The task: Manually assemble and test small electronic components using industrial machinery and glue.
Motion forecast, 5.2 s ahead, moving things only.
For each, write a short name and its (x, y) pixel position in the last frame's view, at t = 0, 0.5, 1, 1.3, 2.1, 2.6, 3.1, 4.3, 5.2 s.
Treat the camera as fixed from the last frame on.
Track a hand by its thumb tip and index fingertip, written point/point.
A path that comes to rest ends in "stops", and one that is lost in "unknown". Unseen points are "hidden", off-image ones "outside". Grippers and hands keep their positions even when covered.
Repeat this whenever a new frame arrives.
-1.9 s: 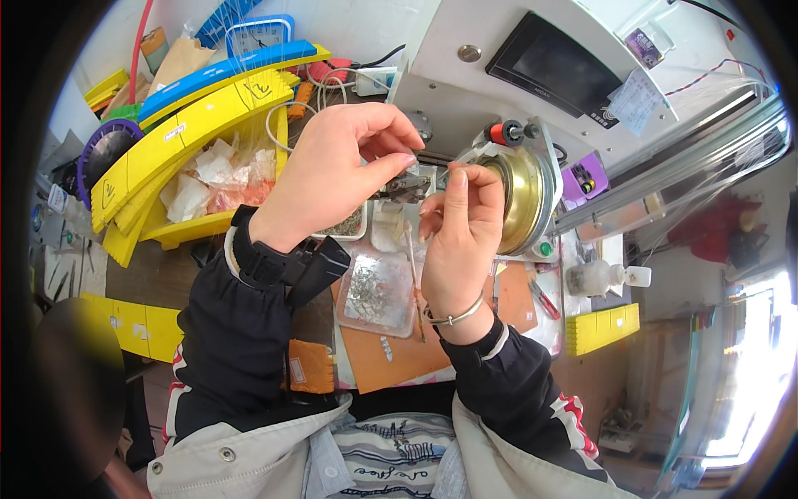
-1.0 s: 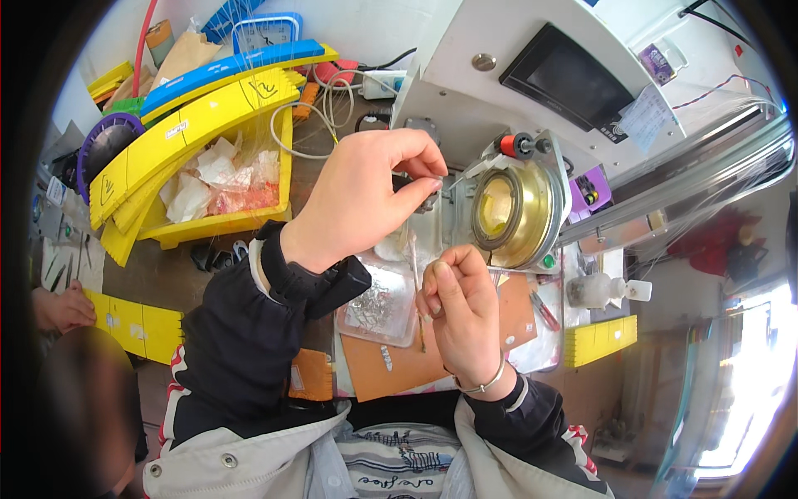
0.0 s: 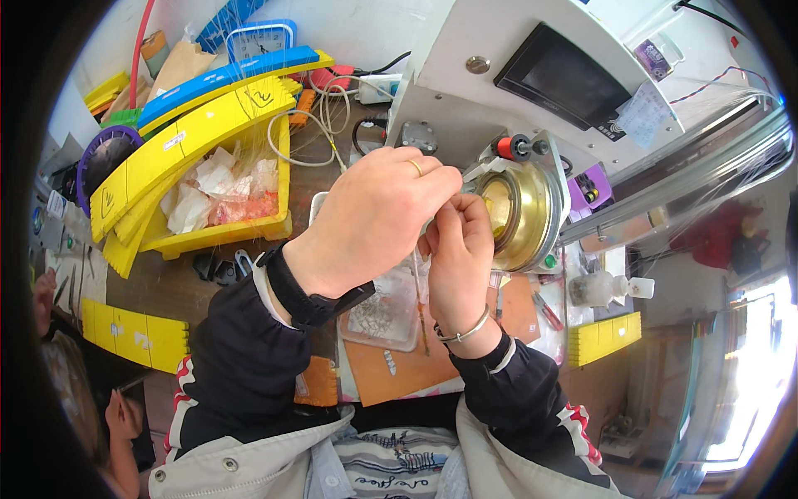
thin clear fishing line: (454, 197) (437, 198) (435, 205) (433, 205) (442, 245) (567, 283) (587, 285) (624, 268) (559, 286)
left hand: (427, 202)/(445, 192) (383, 231)/(386, 165) (381, 268)/(362, 191) (377, 255)/(362, 200) (416, 235)/(432, 221) (398, 289)/(424, 281) (459, 387)/(491, 362) (595, 276)/(602, 256) (509, 296)/(523, 284)
right hand: (445, 198)/(437, 205) (437, 200)/(437, 205) (442, 203)/(442, 210) (438, 201)/(439, 207) (443, 262)/(435, 271) (636, 293)/(649, 276) (645, 243)/(641, 238) (652, 262)/(659, 254) (586, 295)/(590, 286)

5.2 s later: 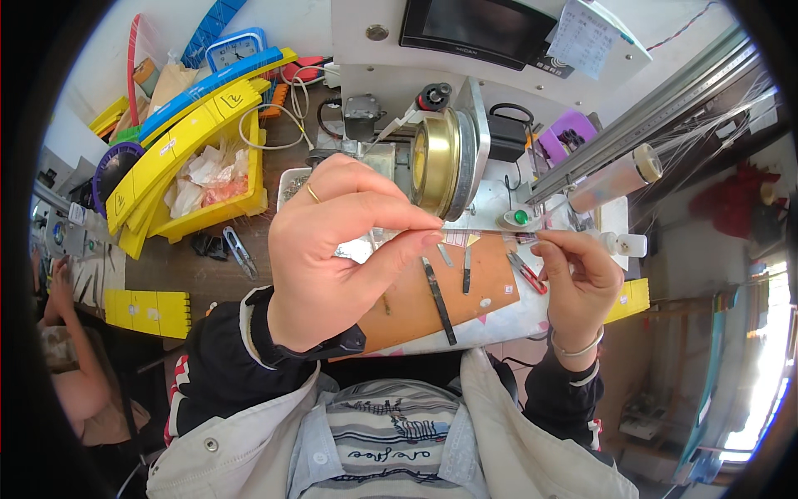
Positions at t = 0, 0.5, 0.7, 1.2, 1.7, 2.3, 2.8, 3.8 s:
thin clear fishing line: (489, 231) (458, 231) (466, 236) (461, 192) (476, 167) (432, 157) (433, 162) (424, 167)
left hand: (412, 237)/(416, 222) (411, 241)/(416, 228) (426, 245)/(432, 233) (374, 202)/(374, 190) (389, 178)/(389, 143) (404, 167)/(408, 146) (409, 170)/(413, 157) (400, 172)/(403, 163)
right hand: (543, 246)/(545, 235) (641, 244)/(656, 218) (575, 279)/(617, 230) (535, 195)/(538, 190) (467, 168)/(457, 159) (462, 168)/(453, 160) (458, 174)/(451, 164) (458, 175)/(451, 168)

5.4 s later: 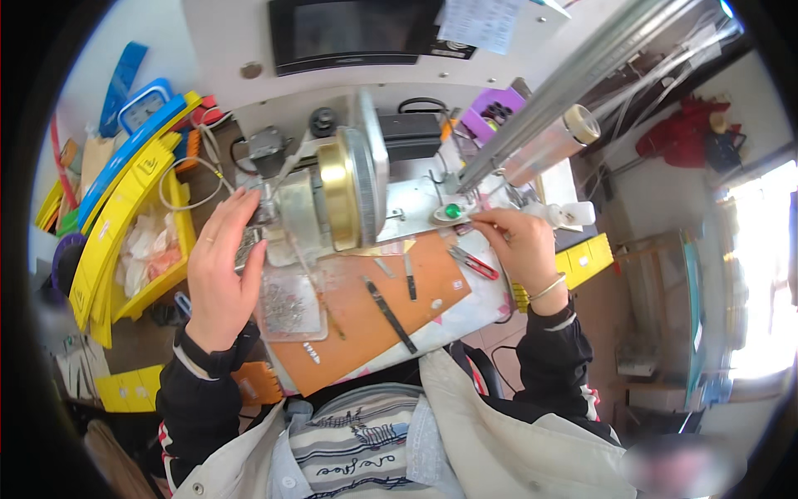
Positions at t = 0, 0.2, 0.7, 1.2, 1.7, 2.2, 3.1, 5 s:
thin clear fishing line: (466, 217) (510, 180) (485, 156) (514, 170) (501, 155) (508, 166) (500, 180) hidden
right hand: (480, 225)/(478, 218) (517, 193)/(517, 188) (490, 171)/(495, 166) (518, 178)/(521, 179) (509, 168)/(515, 164) (513, 175)/(519, 174) (505, 190)/(510, 176) (390, 353)/(360, 313)

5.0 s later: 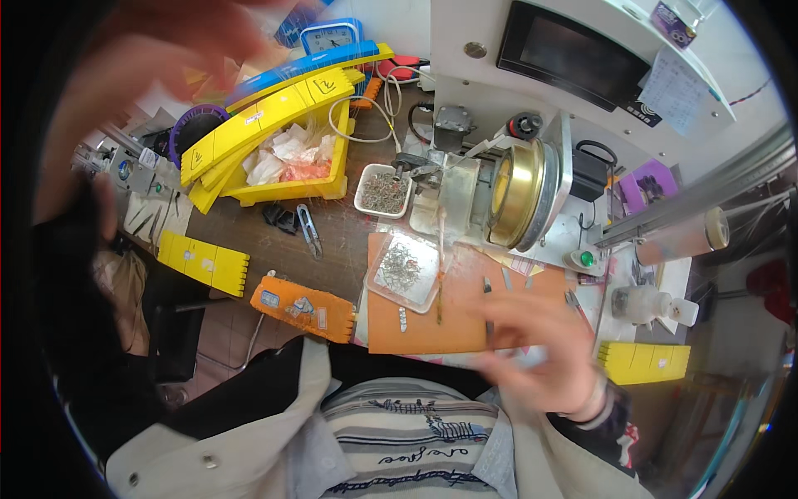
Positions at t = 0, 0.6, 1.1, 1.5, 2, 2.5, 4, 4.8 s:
thin stick tool with yellowish handle: (441, 284) hidden hidden hidden hidden hidden (475, 291) (478, 287)
thin clear fishing line: hidden (446, 151) (472, 167) (463, 168) (452, 186) (466, 170) (452, 215) (453, 214)
left hand: (287, 158)/(382, 79) (426, 140)/(426, 141) (457, 166)/(474, 158) (443, 151)/(454, 140) (429, 179)/(456, 164) (455, 155)/(460, 146) (436, 216)/(442, 214) (435, 213)/(440, 214)
right hand: (486, 359)/(487, 311) (453, 171)/(460, 162) (475, 172)/(466, 171) (469, 197)/(457, 194) (461, 198)/(453, 204) (468, 180)/(460, 180) (464, 295)/(460, 273) (481, 293)/(473, 275)

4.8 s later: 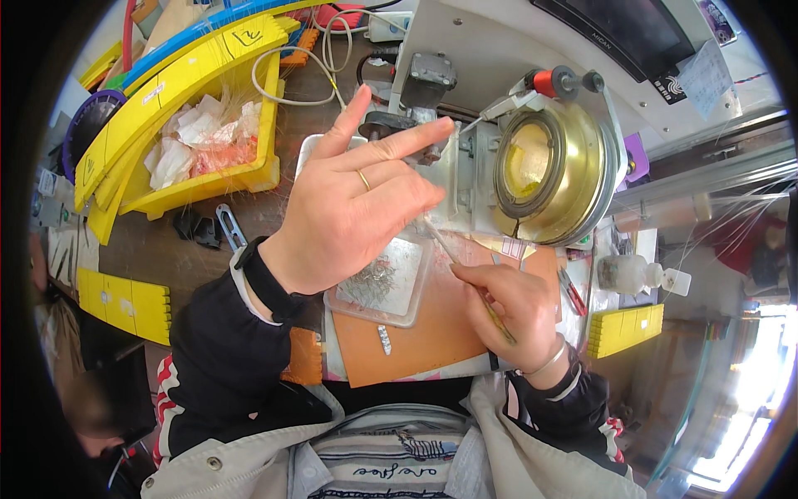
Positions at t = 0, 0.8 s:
right hand: (476, 289)/(464, 270) (478, 282)/(467, 244)

